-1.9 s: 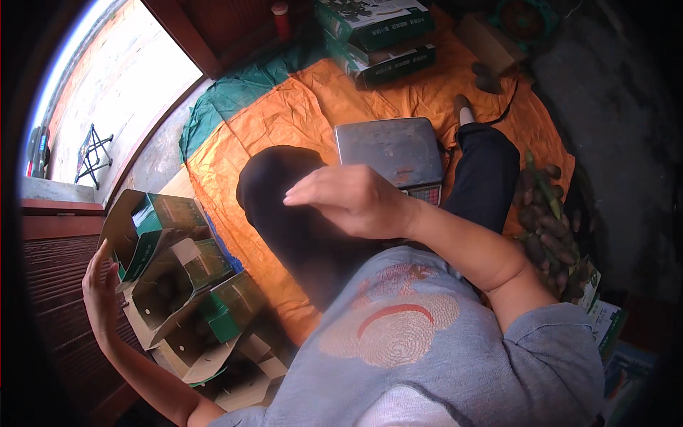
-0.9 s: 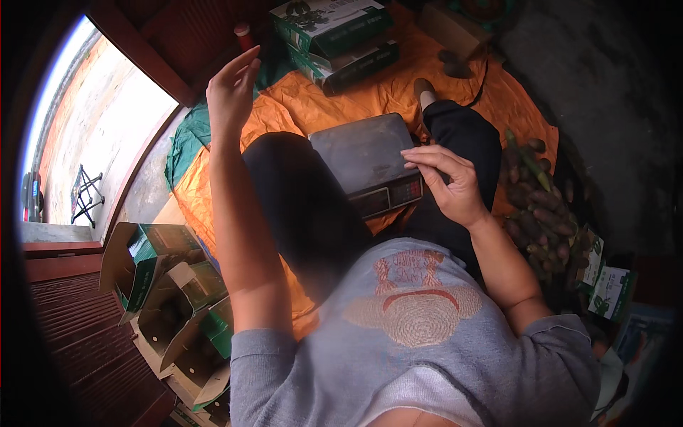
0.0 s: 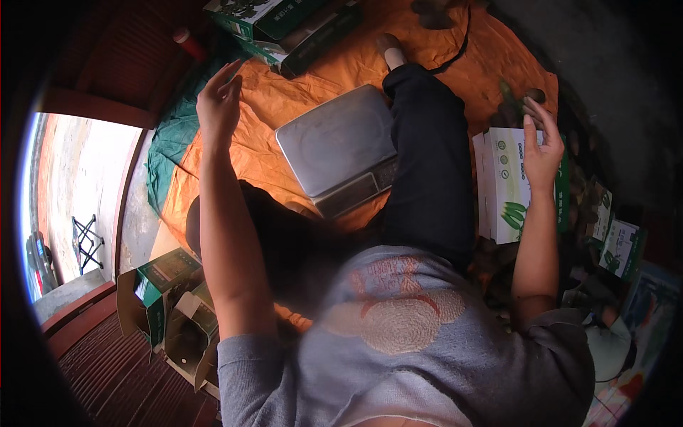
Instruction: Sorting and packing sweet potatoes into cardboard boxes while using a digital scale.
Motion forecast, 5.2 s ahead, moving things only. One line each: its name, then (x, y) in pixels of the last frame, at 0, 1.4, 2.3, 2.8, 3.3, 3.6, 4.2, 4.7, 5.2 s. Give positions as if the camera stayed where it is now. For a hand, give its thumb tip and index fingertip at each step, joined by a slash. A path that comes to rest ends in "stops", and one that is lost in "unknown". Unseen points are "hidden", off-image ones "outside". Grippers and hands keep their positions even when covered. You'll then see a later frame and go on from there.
white and green cardboard gift box: (518, 184) (523, 178) (580, 55) (343, 2) (298, 91) (321, 100) (335, 109) (339, 114) (333, 121)
left hand: (238, 74)/(237, 60) (231, 89)/(232, 79) (195, 98)/(196, 84) (181, 97)/(201, 82) (195, 135)/(212, 121) (225, 135)/(226, 125) (231, 117)/(230, 105) (245, 109)/(249, 106) (230, 104)/(211, 87)
right hand: (531, 119)/(534, 102) (561, 212)/(565, 208) unknown

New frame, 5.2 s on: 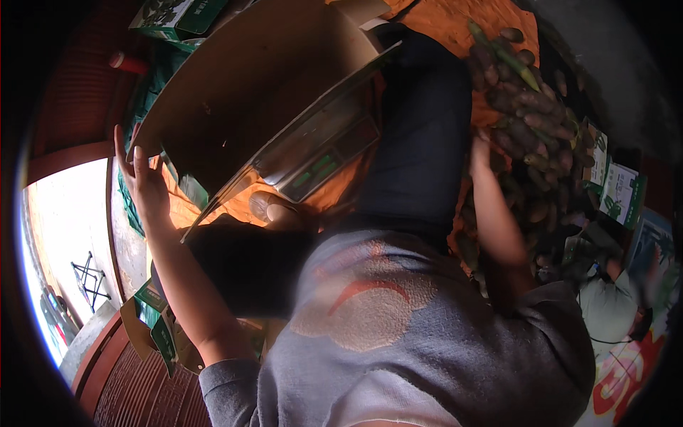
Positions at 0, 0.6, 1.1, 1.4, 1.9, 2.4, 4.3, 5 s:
white and green cardboard gift box: (267, 107) (274, 108) (273, 111) (275, 104) (256, 111) (213, 129) (291, 91) (281, 91)
brown sweet potato: hidden hidden hidden hidden (551, 96) (251, 133) hidden hidden
left hand: (146, 131)/(133, 116) (149, 163)/(140, 127) (152, 160)/(152, 149) (158, 144)/(156, 133) (159, 139)/(159, 132) (156, 137)/(159, 129) (164, 134)/(170, 133) (158, 143)/(162, 142)
right hand: (489, 129)/(483, 124) (446, 176)/(444, 178) (492, 259)/(495, 252) (457, 212)/(468, 201) (541, 116)/(561, 87) (268, 132)/(261, 106) (584, 153)/(581, 154) (584, 149)/(585, 152)

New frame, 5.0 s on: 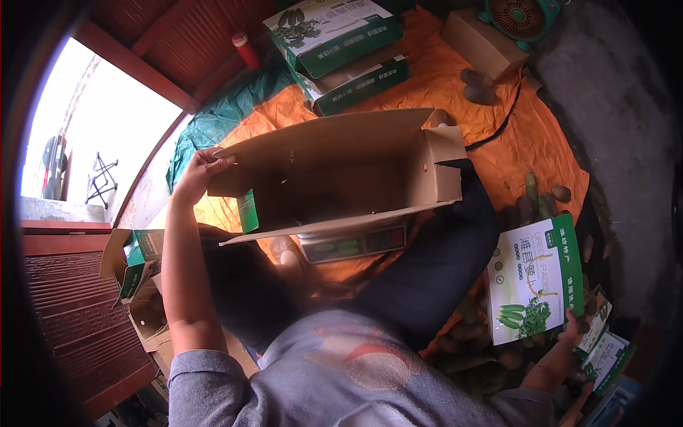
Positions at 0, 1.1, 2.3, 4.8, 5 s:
white and green cardboard gift box: (341, 179) (300, 181) (340, 182) (285, 178) (294, 182)
white and green cardboard gift box: (534, 280) outside (295, 27) stops
white and green cardboard gift box: hidden (419, 323) (522, 286) outside outside
left hand: (231, 157)/(234, 158) (238, 154)/(241, 146) (226, 153)/(233, 145) (240, 147)/(244, 135) (240, 151)/(245, 137)
right hand: (570, 309)/(571, 311) outside (574, 261)/(577, 262) outside outside/(374, 4)

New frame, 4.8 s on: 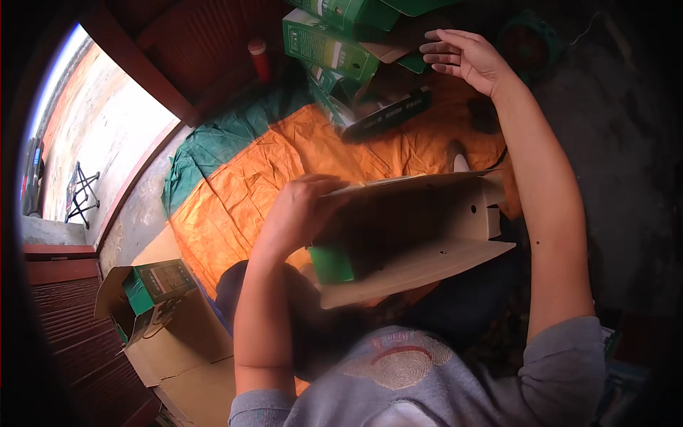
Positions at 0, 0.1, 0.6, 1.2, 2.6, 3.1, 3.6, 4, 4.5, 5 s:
white and green cardboard gift box: (406, 235) (407, 234) (394, 227) (415, 218) (403, 226) (399, 241) (403, 235) (400, 223) (409, 222) (409, 226)
cardboard gift box with yellow rope handles: hidden hidden hidden (529, 310) (529, 310) (529, 310) (529, 310) (538, 307) (550, 304) (587, 197)
large purplish sweet potato: hidden hidden hidden hidden (538, 224) (377, 215) hidden hidden hidden hidden
left hand: (343, 197)/(342, 182) (342, 201)/(343, 185) (336, 189)/(337, 173) (351, 159)/(349, 147) (357, 191)/(351, 177) (351, 196)/(345, 187) (343, 185)/(342, 174) (337, 187)/(335, 177) (350, 190)/(345, 182) (351, 190)/(349, 178)
right hand: (440, 31)/(428, 36) (502, 76)/(486, 72) (516, 273)/(513, 268) (454, 313)/(451, 310) (543, 251)/(540, 205) (385, 232)/(376, 213) (544, 199)/(536, 205) (505, 325)/(532, 309) (560, 332)/(564, 330) (614, 217)/(618, 216)

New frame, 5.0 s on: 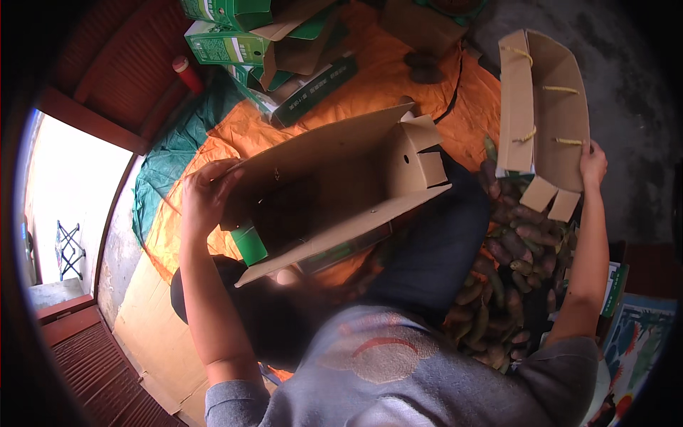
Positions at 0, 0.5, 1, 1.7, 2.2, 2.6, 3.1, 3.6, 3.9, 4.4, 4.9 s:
white and green cardboard gift box: (333, 194) (332, 197) (331, 199) (332, 190) (332, 190) (332, 190) (332, 190) (332, 190) (330, 198) (330, 210) (329, 207)
cardboard gift box with yellow rope handles: (541, 120) (414, 55) (373, 76) stops
long greenish sweet potato: (471, 275) (471, 275) (471, 275) (471, 275) (471, 275) (471, 275) (486, 251) (542, 166) (233, 203) (294, 193) hidden
left hand: (239, 172)/(237, 162) (240, 173)/(240, 163) (240, 179)/(241, 167) (199, 160)/(216, 146) (162, 177)/(152, 158) (144, 190)/(138, 176) (156, 168)/(155, 152) (236, 148)/(241, 137) (246, 166)/(245, 154) stops
right hand: (585, 140)/(590, 138) (464, 50)/(467, 53) (490, 96)/(491, 90) (425, 308)/(425, 306) (445, 264)/(454, 252) (449, 274)/(452, 262) (472, 257)/(486, 250) (571, 173)/(580, 147) (353, 200)/(331, 151) (339, 203)/(325, 178) (339, 198)/(322, 189)

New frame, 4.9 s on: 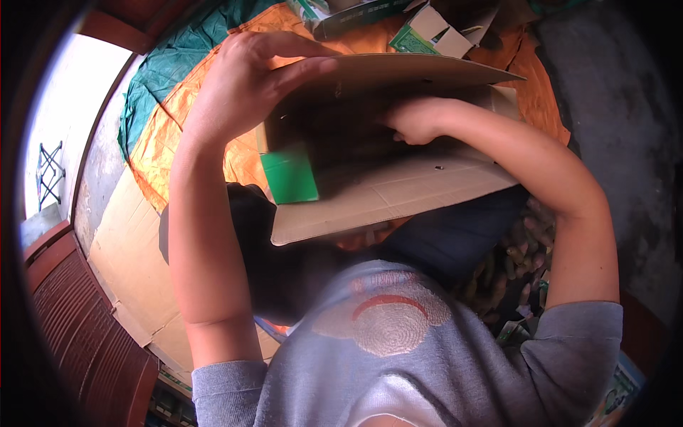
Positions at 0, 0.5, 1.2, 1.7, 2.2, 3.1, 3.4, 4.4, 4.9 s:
white and green cardboard gift box: (384, 144) (395, 121) stops
green radish gift box with pale green band: hidden hidden hidden (535, 237) (531, 227) (508, 209) (511, 211) (631, 115) hidden
left hand: (328, 65)/(321, 50) (262, 19)/(286, 24) (221, 26)/(236, 8) (195, 49)/(203, 24) (187, 43)/(193, 23) (174, 66)/(181, 44) (167, 74)/(171, 53) (217, 40)/(234, 15) (207, 37)/(225, 12)
right hand: (402, 138)/(380, 120) (565, 201)/(571, 190) (440, 253)/(441, 240) (461, 224)/(467, 210) (526, 257)/(540, 261) (543, 238)/(554, 246) (540, 234)/(545, 227) (671, 198)/(669, 191) unknown

